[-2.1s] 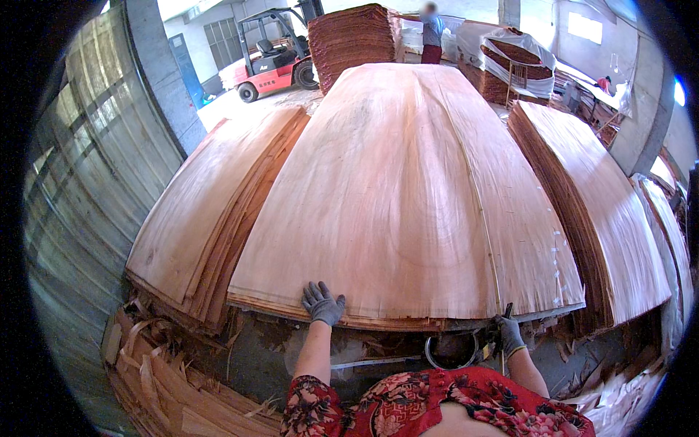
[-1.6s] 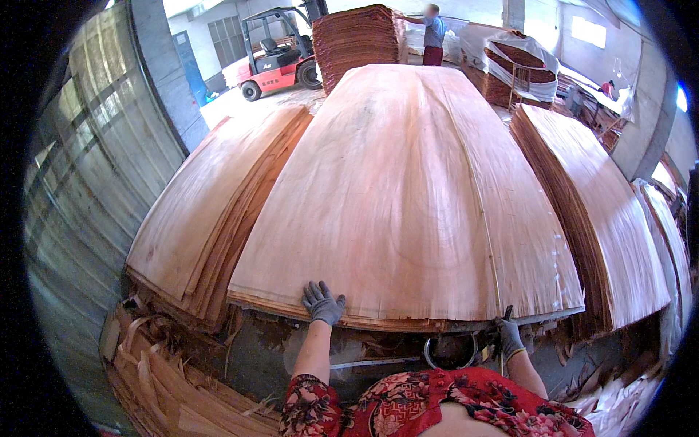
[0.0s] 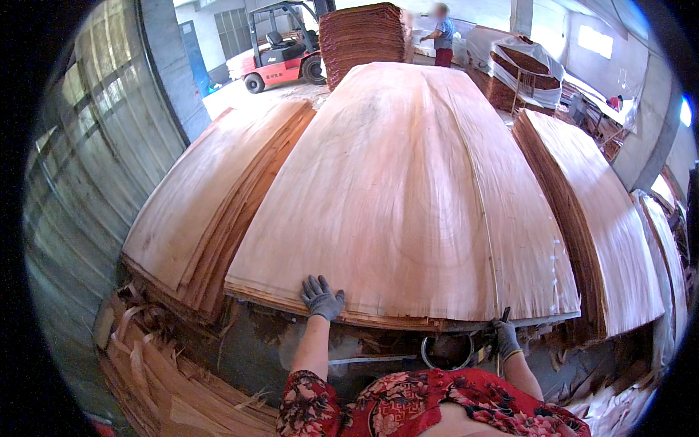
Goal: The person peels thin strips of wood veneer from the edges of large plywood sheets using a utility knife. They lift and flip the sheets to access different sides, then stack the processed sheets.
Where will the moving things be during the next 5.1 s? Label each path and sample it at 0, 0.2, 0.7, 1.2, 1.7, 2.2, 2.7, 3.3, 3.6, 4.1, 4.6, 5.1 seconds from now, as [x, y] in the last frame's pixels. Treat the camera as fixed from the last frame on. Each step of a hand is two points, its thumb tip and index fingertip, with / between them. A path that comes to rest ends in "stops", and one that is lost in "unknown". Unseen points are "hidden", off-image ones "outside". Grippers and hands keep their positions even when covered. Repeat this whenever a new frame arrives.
long thin bamboo stick: [483, 200] [478, 201] [478, 207] [454, 211] [453, 203] stops
black utility knife: [505, 319] [501, 319] [508, 356] [508, 369] [503, 351] [491, 349] stops
right hand: [493, 319]/[493, 321] [491, 320]/[490, 322] [500, 353]/[503, 354] [500, 373]/[509, 359] [494, 352]/[493, 350] [481, 352]/[481, 351] stops

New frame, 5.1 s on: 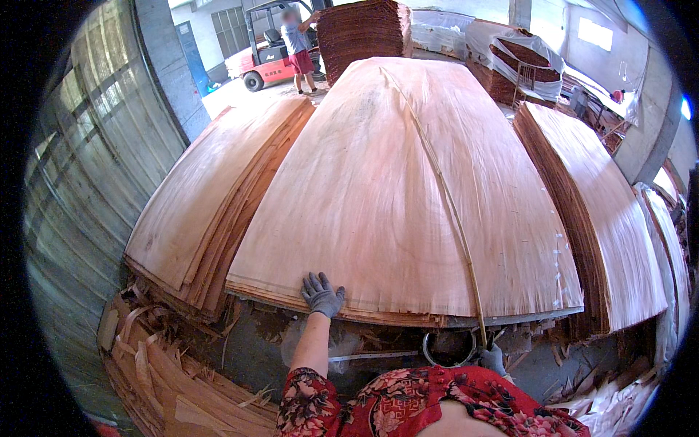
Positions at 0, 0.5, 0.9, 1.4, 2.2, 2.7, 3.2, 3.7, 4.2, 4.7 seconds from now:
large pale wood veneer sheet: [404, 184] [404, 184] [404, 184] [404, 184] [404, 184] [365, 206] [385, 178] [423, 187] [450, 190] [454, 197]
long thin bamboo stick: [450, 197] [448, 197] [449, 197] [472, 237] [456, 214] [447, 217] [441, 193] [416, 295] [427, 335] hidden
black utility knife: [490, 343] [490, 343] [489, 343] [508, 333] [497, 348] [493, 358] [490, 368] [435, 334] [442, 348] [447, 307]
right hand: [480, 349]/[480, 346] [481, 350]/[479, 345] [479, 349]/[479, 344] [497, 333]/[496, 336] [485, 347]/[482, 350] [470, 357]/[471, 355] [480, 367]/[481, 366] [425, 339]/[419, 342] [430, 349]/[425, 347] [439, 304]/[446, 294]

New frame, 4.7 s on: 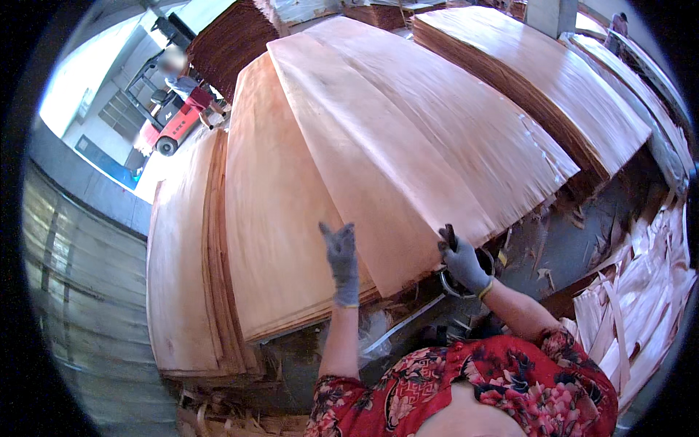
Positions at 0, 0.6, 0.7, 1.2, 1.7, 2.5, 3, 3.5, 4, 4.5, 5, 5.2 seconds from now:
large pale wood veneer sheet: [399, 137] [538, 127] [560, 117] [594, 94] [598, 76] [600, 73] [599, 84] [592, 88] [593, 112] [597, 124] [612, 141] [614, 143]
black utility knife: [451, 243] [566, 196] [588, 186] [637, 147] [651, 129] [645, 119] [643, 132] [652, 126] [652, 123] [651, 122] [651, 129] [650, 136]
left hand: [353, 234]/[346, 225] [402, 246]/[378, 241] [453, 228]/[433, 220] [624, 151]/[618, 153] [594, 153]/[592, 148] [585, 118]/[577, 119] [609, 146]/[603, 148] [606, 165]/[601, 169] [608, 171]/[605, 174] [610, 169]/[608, 175] [608, 173]/[607, 181] [609, 174]/[608, 182]
right hand: [442, 244]/[443, 231] [561, 197]/[557, 205] [584, 185]/[579, 192] [631, 138]/[632, 142] [646, 122]/[647, 124] [642, 119]/[640, 117] [642, 132]/[640, 128] [650, 127]/[648, 122] [649, 124]/[648, 118] [649, 124]/[648, 119] [648, 130]/[648, 130] [647, 137]/[646, 136]

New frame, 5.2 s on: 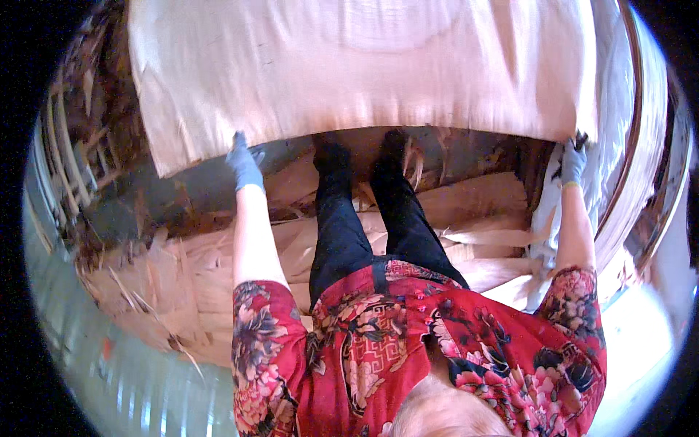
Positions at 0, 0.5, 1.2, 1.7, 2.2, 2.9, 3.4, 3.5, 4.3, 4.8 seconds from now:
large pale wood veneer sheet: [371, 49] [372, 38] outside hidden hidden hidden hidden hidden hidden hidden
long thin bamboo stick: hidden hidden [627, 97] hidden outside hidden hidden hidden hidden [39, 239]
black utility knife: [579, 143] [558, 135] [599, 240] [531, 110] [427, 153] [167, 84] [60, 196] [55, 214] [51, 266] [42, 231]
left hand: [239, 133]/[242, 143] [231, 134]/[240, 135] [241, 142]/[254, 152] [251, 231]/[256, 238] [219, 252]/[224, 254] [159, 257]/[161, 256] [150, 273]/[151, 270] [121, 267]/[123, 262] [55, 274]/[54, 269] [58, 267]/[60, 264]
right hand: [566, 134]/[571, 129] [547, 125]/[553, 120] [599, 229]/[603, 229] [527, 106]/[523, 108] [401, 144]/[412, 134] [151, 76]/[165, 80] [53, 193]/[55, 187] [48, 212]/[50, 204] [44, 261]/[46, 260] [38, 230]/[39, 226]

